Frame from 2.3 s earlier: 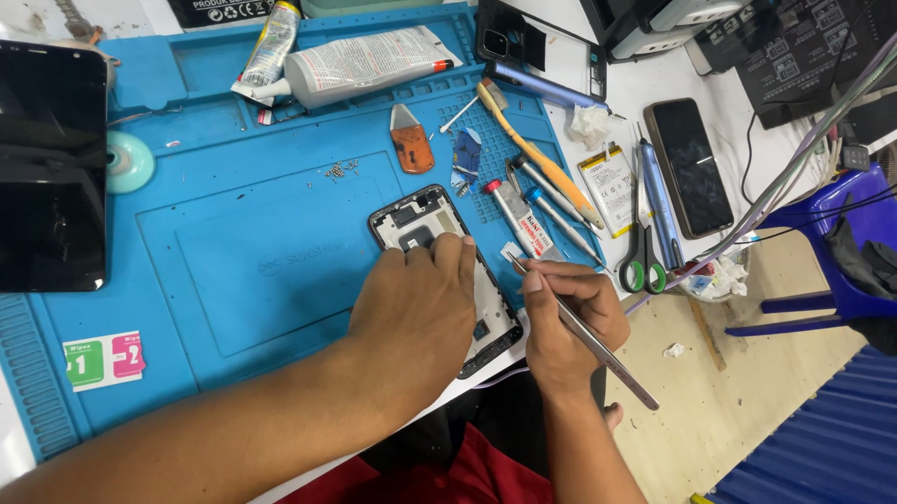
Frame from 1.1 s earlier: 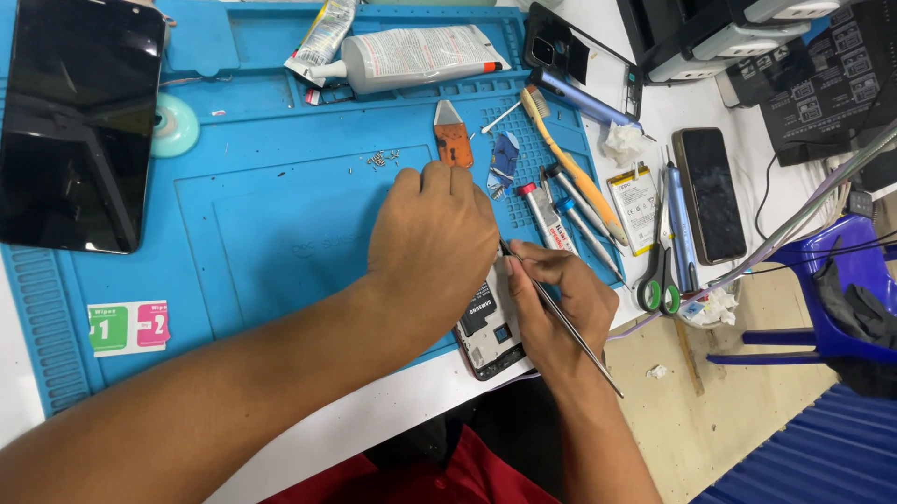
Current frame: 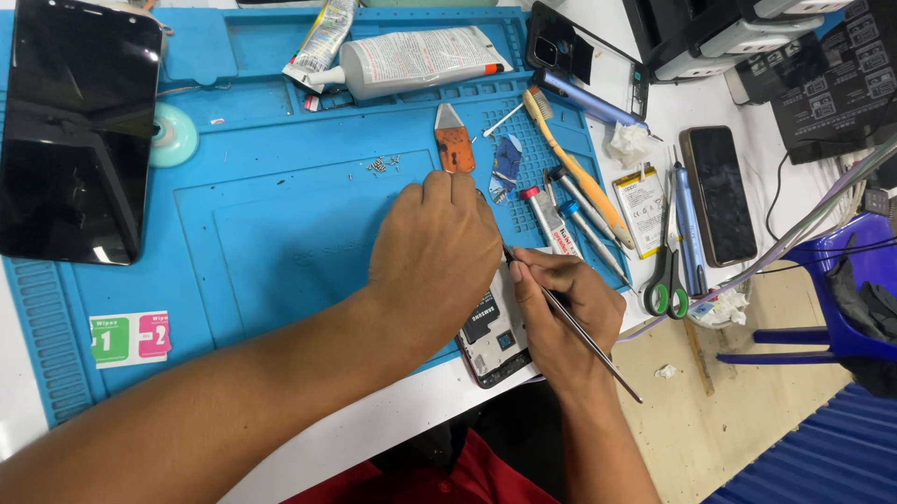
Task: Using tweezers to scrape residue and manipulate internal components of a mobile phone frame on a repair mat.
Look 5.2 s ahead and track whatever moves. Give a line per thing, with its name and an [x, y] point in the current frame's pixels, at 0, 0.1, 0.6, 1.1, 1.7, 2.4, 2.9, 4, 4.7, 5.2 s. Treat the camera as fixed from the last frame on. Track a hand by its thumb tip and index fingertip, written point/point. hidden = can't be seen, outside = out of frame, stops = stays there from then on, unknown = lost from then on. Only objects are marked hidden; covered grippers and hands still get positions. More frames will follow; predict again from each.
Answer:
metal tweezers: [573, 325] [572, 321] [580, 315] [576, 323] [577, 309] [570, 316] [561, 307] [578, 315] [582, 322] [576, 322]
left hand: [475, 219]/[466, 216] [471, 218]/[466, 224] [458, 224]/[461, 201] [471, 240]/[459, 199] [462, 225]/[455, 209] [469, 221]/[461, 225] [481, 254]/[459, 220] [484, 222]/[485, 238] [511, 207]/[483, 210] [466, 366]/[496, 360]
right hand: [521, 266]/[529, 281] [517, 264]/[525, 275] [517, 256]/[535, 262] [517, 265]/[535, 278] [513, 249]/[530, 255] [512, 258]/[519, 265] [504, 247]/[520, 254] [521, 255]/[529, 257] [528, 262]/[535, 269] [520, 260]/[527, 273]

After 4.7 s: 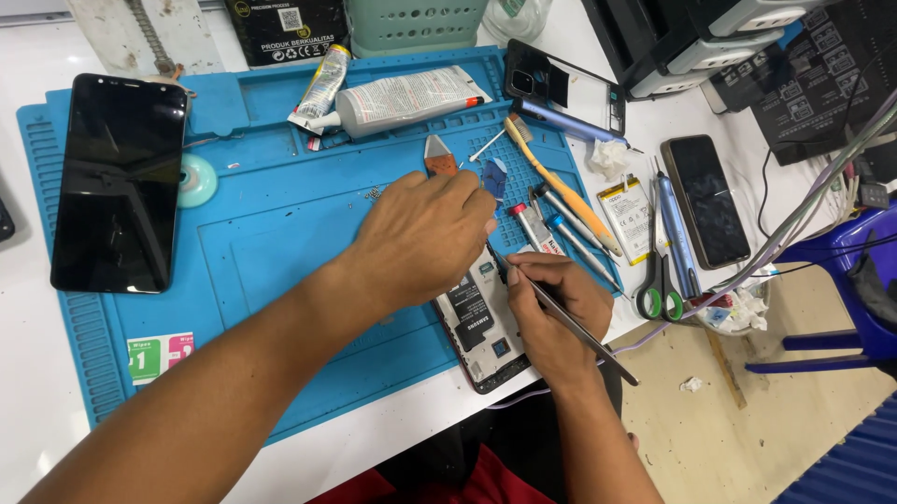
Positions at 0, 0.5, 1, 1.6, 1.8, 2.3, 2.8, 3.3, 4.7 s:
left hand: [494, 217]/[471, 222] [461, 365]/[490, 359] [464, 287]/[455, 208] [463, 288]/[451, 213] [464, 288]/[451, 215] [464, 288]/[454, 216] [464, 291]/[455, 215] [465, 289]/[455, 217] [467, 282]/[468, 235]
right hand: [514, 267]/[522, 273] [506, 265]/[514, 277] [501, 263]/[509, 274] [503, 263]/[512, 271] [500, 263]/[510, 271] [504, 255]/[513, 261] [500, 265]/[510, 275] [506, 258]/[517, 268] [497, 260]/[509, 264]

